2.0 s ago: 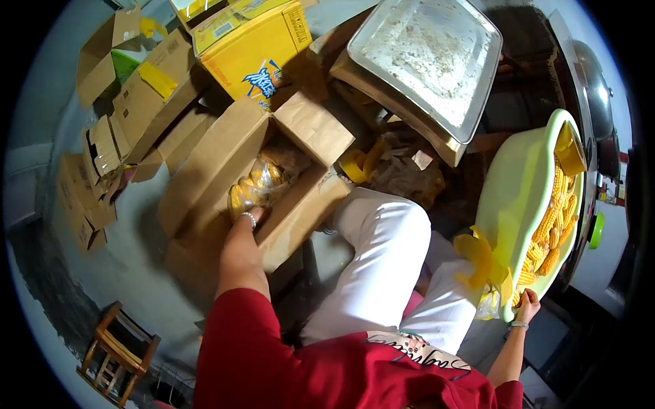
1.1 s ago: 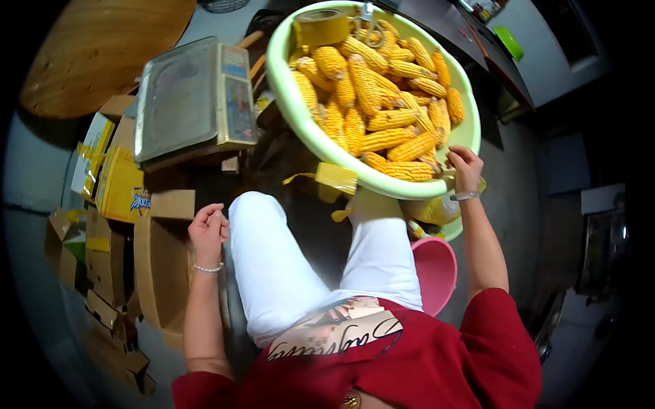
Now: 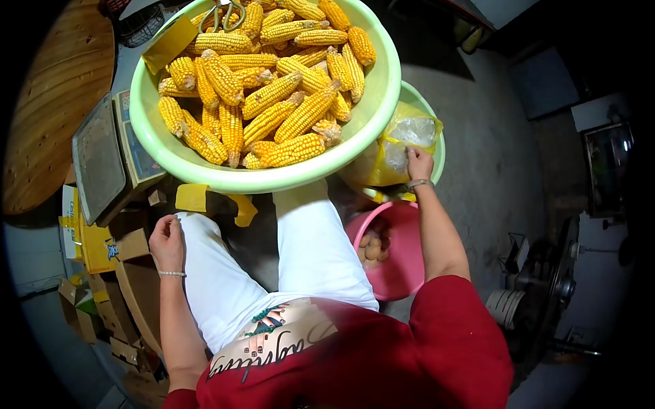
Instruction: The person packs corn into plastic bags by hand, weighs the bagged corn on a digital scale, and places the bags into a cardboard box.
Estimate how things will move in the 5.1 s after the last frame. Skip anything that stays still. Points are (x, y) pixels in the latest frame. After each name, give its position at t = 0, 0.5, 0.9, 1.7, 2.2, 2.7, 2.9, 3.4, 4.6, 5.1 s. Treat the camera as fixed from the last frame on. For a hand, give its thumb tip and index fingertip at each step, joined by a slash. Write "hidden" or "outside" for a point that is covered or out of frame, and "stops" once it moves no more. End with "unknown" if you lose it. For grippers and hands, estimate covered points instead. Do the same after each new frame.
clear plastic bag: (412, 134) (418, 139) (325, 194) (239, 168) (250, 171) (259, 167) (263, 151) (229, 85) (232, 126) (257, 130)
left hand: (174, 219)/(176, 219) (168, 232)/(171, 230) (305, 246)/(272, 177) (226, 213)/(167, 160) (198, 159)/(207, 154) (223, 142)/(201, 96) (192, 149)/(195, 119) (175, 99)/(183, 87) (198, 124)/(201, 118) (213, 128)/(210, 130)
right hand: (408, 148)/(407, 149) (445, 125)/(440, 123) (365, 161)/(355, 160) (314, 121)/(275, 127) (311, 127)/(295, 135) (287, 125)/(267, 133) (320, 102)/(308, 96) (312, 87)/(311, 54) (268, 152)/(249, 133) (324, 76)/(315, 68)

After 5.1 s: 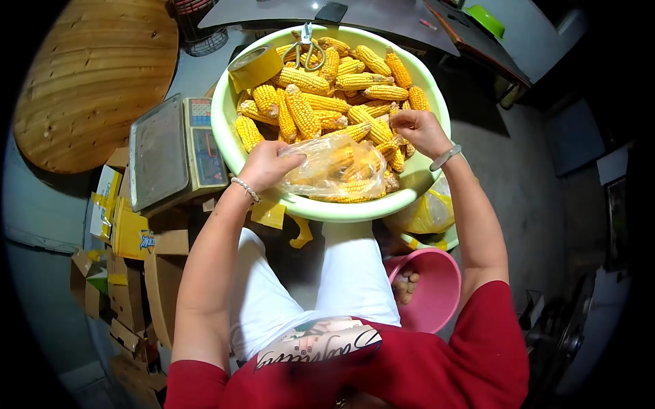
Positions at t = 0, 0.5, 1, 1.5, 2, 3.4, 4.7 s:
clear plastic bag: (334, 168) (335, 167) (330, 166) (333, 166) (311, 167) (326, 162) (356, 188)
yellow corn cob: (370, 161) (370, 161) (361, 160) (409, 94) (316, 166) (324, 179) (349, 205)
left hand: (298, 159)/(291, 159) (295, 162)/(293, 153) (296, 152)/(289, 158) (297, 154)/(290, 157) (282, 150)/(280, 149) (280, 140)/(276, 137) (356, 184)/(364, 157)
right hand: (396, 133)/(388, 124) (374, 169)/(372, 152) (380, 170)/(387, 160) (408, 122)/(395, 92) (331, 181)/(312, 153) (386, 161)/(389, 157) (364, 170)/(357, 169)

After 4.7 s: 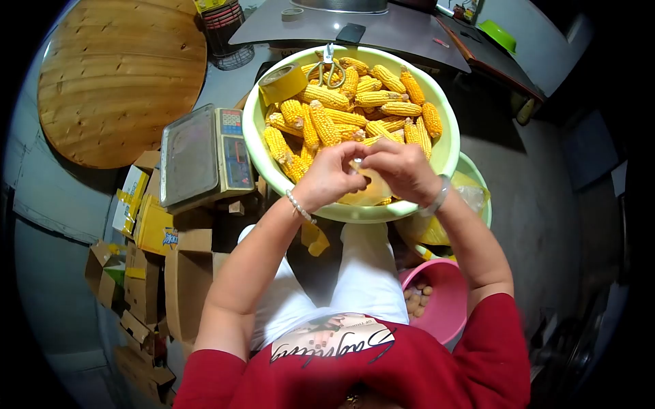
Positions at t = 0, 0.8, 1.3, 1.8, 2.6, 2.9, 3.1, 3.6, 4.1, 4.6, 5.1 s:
clear plastic bag: (366, 185) (365, 182) (335, 130) (195, 126) (181, 148) stops
yellow corn cob: (360, 198) (357, 198) (344, 156) (201, 145) (184, 155) (187, 155) (187, 155) (194, 146) stops
left hand: (367, 182)/(374, 160) (373, 149)/(371, 153) (314, 80)/(318, 79) (161, 75)/(164, 74) (158, 113)/(157, 111) (168, 141)/(165, 138) (183, 160)/(172, 156) (201, 158)/(190, 159) (188, 169)/(175, 166) (240, 226)/(241, 227) (252, 234)/(252, 231)
right hand: (374, 170)/(368, 169) (402, 176)/(400, 172) (408, 173)/(406, 169) stops

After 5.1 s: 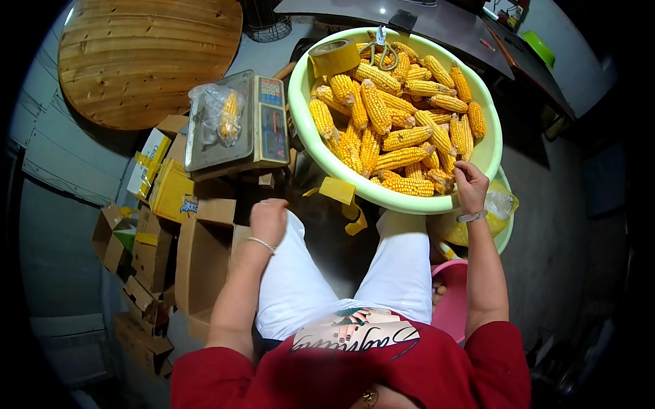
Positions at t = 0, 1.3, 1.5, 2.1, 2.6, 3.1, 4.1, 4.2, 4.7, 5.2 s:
yellow corn cob: (229, 116) (229, 116) (229, 116) (229, 116) (229, 116) (229, 116) (229, 116) (229, 116) (229, 116) (216, 123)
left hand: (286, 210)/(286, 207) (370, 244)/(373, 245) (378, 251)/(381, 255) (352, 275)/(348, 271) (315, 250)/(312, 246) (247, 180)/(248, 178) (195, 114)/(189, 111) (196, 110)/(184, 101) (198, 105)/(196, 99) (189, 69)/(187, 68)

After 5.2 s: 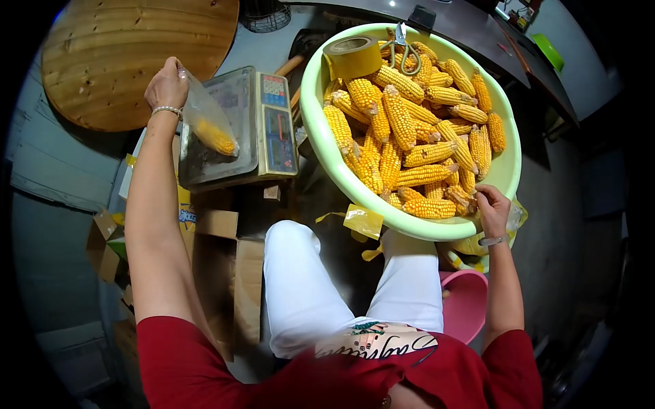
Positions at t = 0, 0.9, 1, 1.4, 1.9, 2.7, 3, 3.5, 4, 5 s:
clear plastic bag: (209, 120) (473, 198) (472, 203) (450, 205) (445, 201) (442, 203) (441, 199) (437, 200) (433, 200) (438, 205)
yellow corn cob: (215, 137) (469, 200) (463, 204) (437, 204) (431, 201) (427, 202) stops
left hand: (180, 70)/(177, 68) (470, 156)/(481, 153) (475, 166)/(487, 165) (466, 177)/(474, 173) (459, 183)/(465, 179) (441, 178)/(438, 170) (446, 175)/(441, 157) (433, 184)/(432, 184) (439, 177)/(448, 157) (442, 183)/(444, 162)
right hand: (479, 193)/(477, 188) (493, 190)/(495, 176) (498, 195)/(507, 164) (465, 195)/(453, 179) (453, 170)/(441, 170) (448, 174)/(443, 193) (456, 167)/(447, 182) (453, 181)/(445, 176) (447, 176)/(451, 174) (439, 183)/(437, 180)

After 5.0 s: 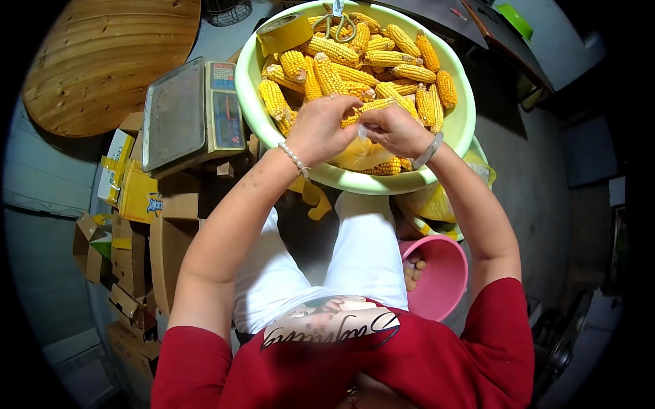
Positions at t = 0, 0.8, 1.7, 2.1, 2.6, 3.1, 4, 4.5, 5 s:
clear plastic bag: (360, 151) (356, 138) (147, 239) (167, 274) (193, 294) (206, 293) (207, 287) (204, 286) (219, 291)
yellow corn cob: (358, 156) (352, 141) (151, 241) (170, 277) (195, 295) (208, 292) (210, 287) (206, 286) (221, 290)
left hand: (358, 127)/(360, 107) (366, 109)/(368, 107) (119, 231)/(122, 223) (154, 271)/(154, 265) (181, 291)/(182, 287) (200, 299)/(203, 301) (213, 296)/(210, 295) (214, 296)/(210, 293) (227, 298)/(229, 301)
right hand: (360, 130)/(360, 129) (403, 139)/(399, 131) (408, 137)/(404, 136) (412, 134)/(409, 132) (414, 132)/(411, 130) (420, 133)/(418, 129) (422, 135)/(419, 131) (423, 136)/(421, 132) (417, 137)/(415, 132)

